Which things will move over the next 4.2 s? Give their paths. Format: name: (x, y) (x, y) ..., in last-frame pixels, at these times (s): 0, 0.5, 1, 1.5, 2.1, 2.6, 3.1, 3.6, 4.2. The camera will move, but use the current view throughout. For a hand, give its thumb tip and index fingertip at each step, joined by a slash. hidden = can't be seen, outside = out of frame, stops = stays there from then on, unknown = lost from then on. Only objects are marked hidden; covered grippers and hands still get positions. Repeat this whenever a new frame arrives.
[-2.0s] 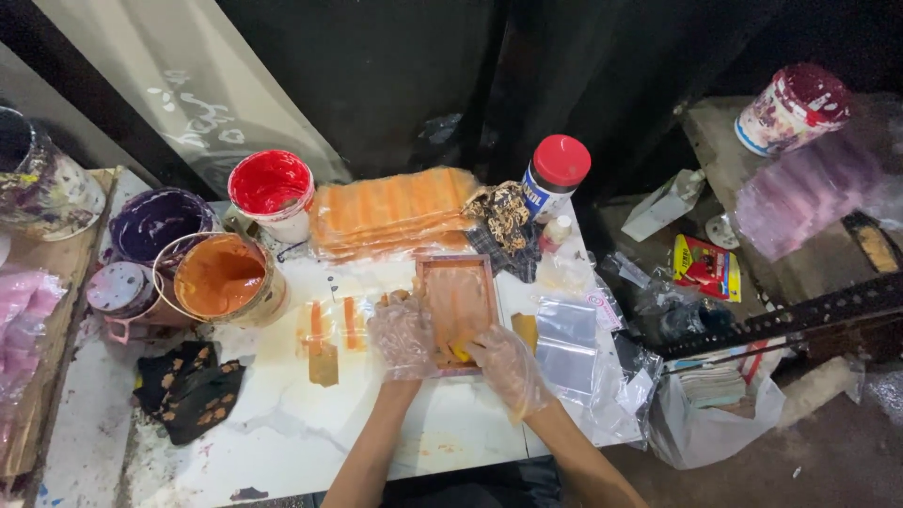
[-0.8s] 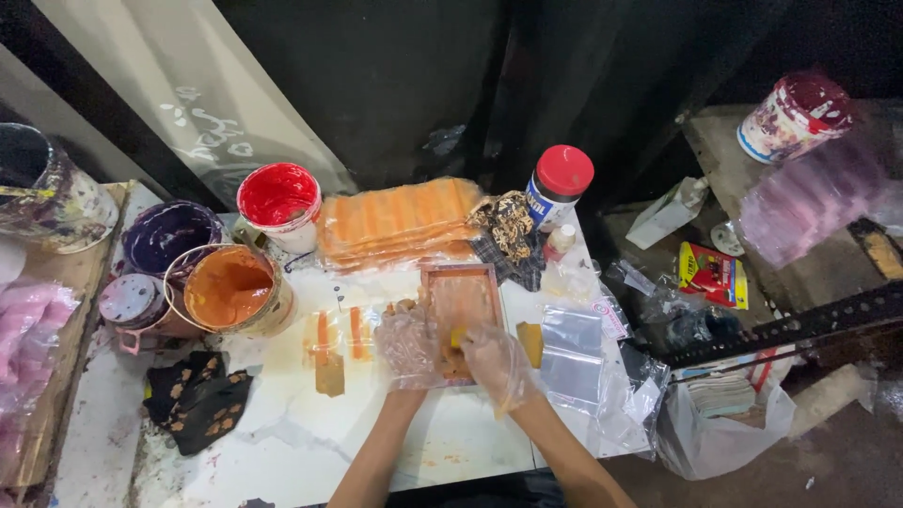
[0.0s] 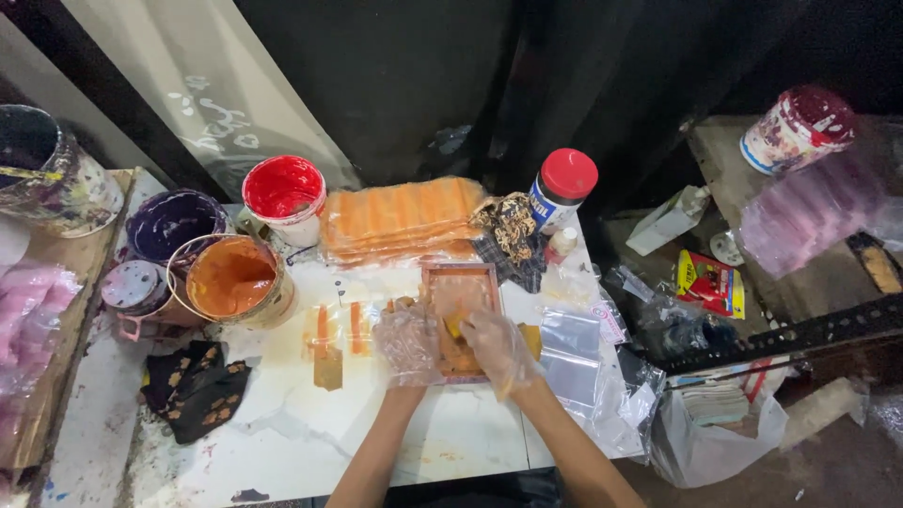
yellow squeegee: (454, 326) (479, 306) (458, 324) (458, 299) (457, 345) (484, 296) (458, 346) (465, 305) (464, 279)
right hand: (475, 320)/(469, 324) (479, 305)/(485, 305) (471, 340)/(477, 342) (461, 295)/(460, 299) (479, 339)/(484, 348) (475, 302)/(479, 296) (475, 355)/(478, 365) (460, 299)/(459, 301) (468, 275)/(473, 269)

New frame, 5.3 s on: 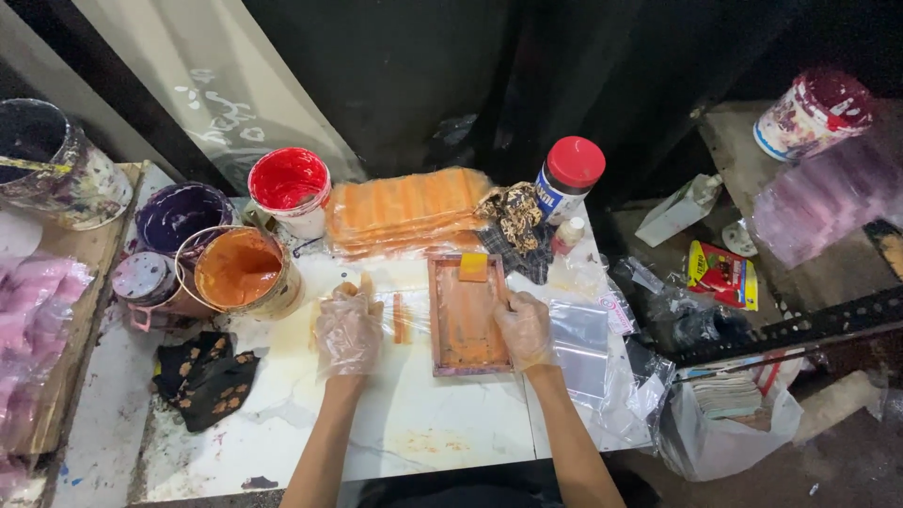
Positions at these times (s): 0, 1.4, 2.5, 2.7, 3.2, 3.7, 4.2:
wooden screen printing frame: (470, 315) (468, 328) (441, 408) stops
clear plastic sheet with orange stripes: (401, 317) (401, 317) (401, 317) (394, 320) (411, 312) (420, 309) (414, 302)
left hand: (379, 305)/(366, 283) (359, 291)/(363, 285) (334, 305)/(331, 301) (327, 309)/(324, 312) (333, 301)/(330, 302) (342, 294)/(340, 292) (326, 289)/(330, 283)
right hand: (497, 302)/(503, 310) (491, 303)/(494, 308) (476, 294)/(474, 294) (467, 300)/(469, 302) (482, 293)/(478, 287) (492, 296)/(490, 283) (498, 291)/(495, 275)

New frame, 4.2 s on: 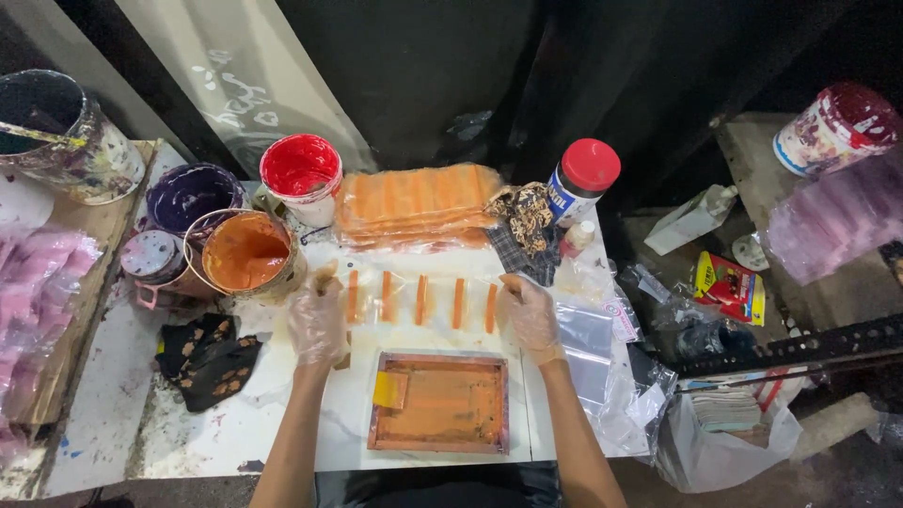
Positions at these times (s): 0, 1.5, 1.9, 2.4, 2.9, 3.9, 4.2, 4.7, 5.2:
clear plastic sheet with orange stripes: (420, 299) (420, 198) stops
beige and black patterned rag: (522, 213) hidden hidden (526, 205) (527, 250) (401, 265) (469, 263) (448, 267) (344, 279)
left hand: (332, 281)/(336, 275) (339, 158)/(333, 168) (432, 192)/(410, 181) (435, 261)/(432, 273) (494, 269)/(473, 210) (405, 274)/(410, 271) (495, 300)/(484, 299) (449, 280)/(452, 275) (355, 306)/(351, 298)
right hand: (503, 292)/(501, 276) (498, 177)/(492, 163) (485, 166)/(490, 175) (521, 216)/(547, 192) (556, 248)/(562, 234) (490, 260)/(483, 254) (491, 256)/(487, 252) (486, 259)/(481, 254) (341, 312)/(324, 295)

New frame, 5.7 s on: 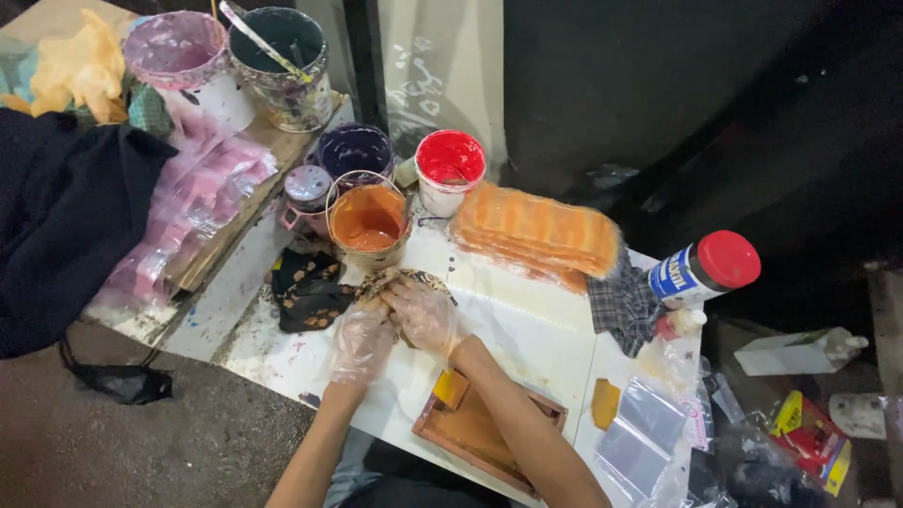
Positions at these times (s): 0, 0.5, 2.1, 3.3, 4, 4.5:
beige and black patterned rag: (399, 292) (425, 273) (551, 307) (600, 350) (528, 289) (565, 330)
left hand: (396, 320)/(395, 304) (422, 308)/(423, 301) (546, 348)/(529, 354) (588, 385)/(585, 393) (509, 290)/(513, 293) (560, 336)/(559, 332)
right hand: (390, 313)/(383, 300) (436, 295)/(423, 282) (562, 333)/(556, 336) (633, 334)/(627, 335) (650, 350)/(641, 354) (563, 361)/(572, 326)

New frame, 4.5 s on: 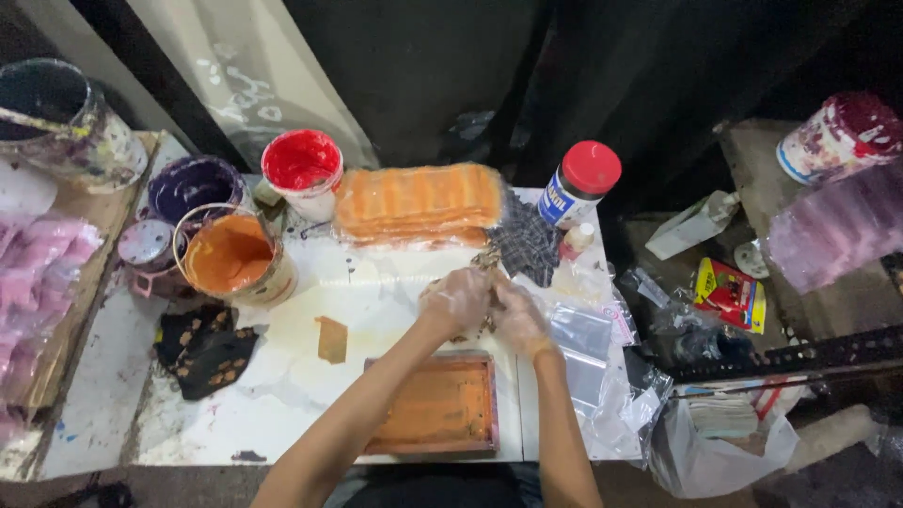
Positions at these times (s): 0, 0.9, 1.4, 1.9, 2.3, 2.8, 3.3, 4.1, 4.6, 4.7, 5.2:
wooden screen printing frame: (430, 404) (430, 404) (430, 404) (438, 407) (417, 342) stops
yellow squeegee: (383, 394) (383, 394) (383, 394) (383, 394) (383, 394) (367, 336) (378, 338) (376, 339) (370, 344) (369, 345) (405, 318)
beige and black patterned rag: (476, 288) (378, 312) (440, 289) (446, 285) (465, 265) (480, 260) (472, 262) stops
left hand: (475, 294)/(474, 291) (367, 306)/(364, 301) (378, 381)/(349, 407) (402, 363)/(386, 367) (369, 319)/(360, 330) (366, 337)/(355, 346) (361, 339)/(365, 346) (351, 318)/(350, 308) (362, 325)/(349, 312) (362, 323)/(349, 312) (383, 305)/(394, 289)
right hand: (482, 317)/(478, 282) (395, 321)/(381, 301) (459, 298)/(458, 291) (472, 294)/(470, 288) (486, 281)/(490, 272) (484, 259)/(521, 229) (477, 262)/(493, 239) (385, 337)/(385, 328) (375, 355)/(367, 327) (373, 353)/(365, 329) (410, 322)/(389, 284)

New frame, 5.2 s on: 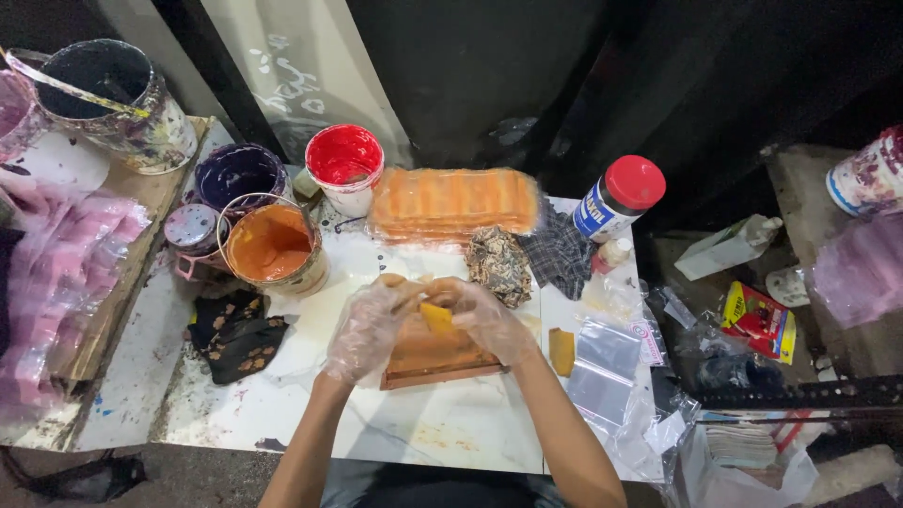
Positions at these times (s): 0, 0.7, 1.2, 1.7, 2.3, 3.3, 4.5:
yellow squeegee: (436, 317) (432, 302) (436, 293) hidden hidden (457, 301) (457, 288)
beige and black patterned rag: (498, 265) (491, 257) (504, 251) (454, 291) (458, 282) (463, 274) (493, 281)
left hand: (414, 303)/(426, 288) (414, 298)/(421, 297) (420, 287)/(427, 286) (430, 280)/(439, 278) (436, 278)/(448, 275) (438, 286)/(442, 288) (438, 284)/(443, 286)
right hand: (442, 322)/(422, 282) (470, 268)/(485, 250) (508, 248)/(513, 234) (452, 291)/(447, 262) (460, 277)/(442, 265) (469, 277)/(444, 259) (493, 285)/(481, 278)

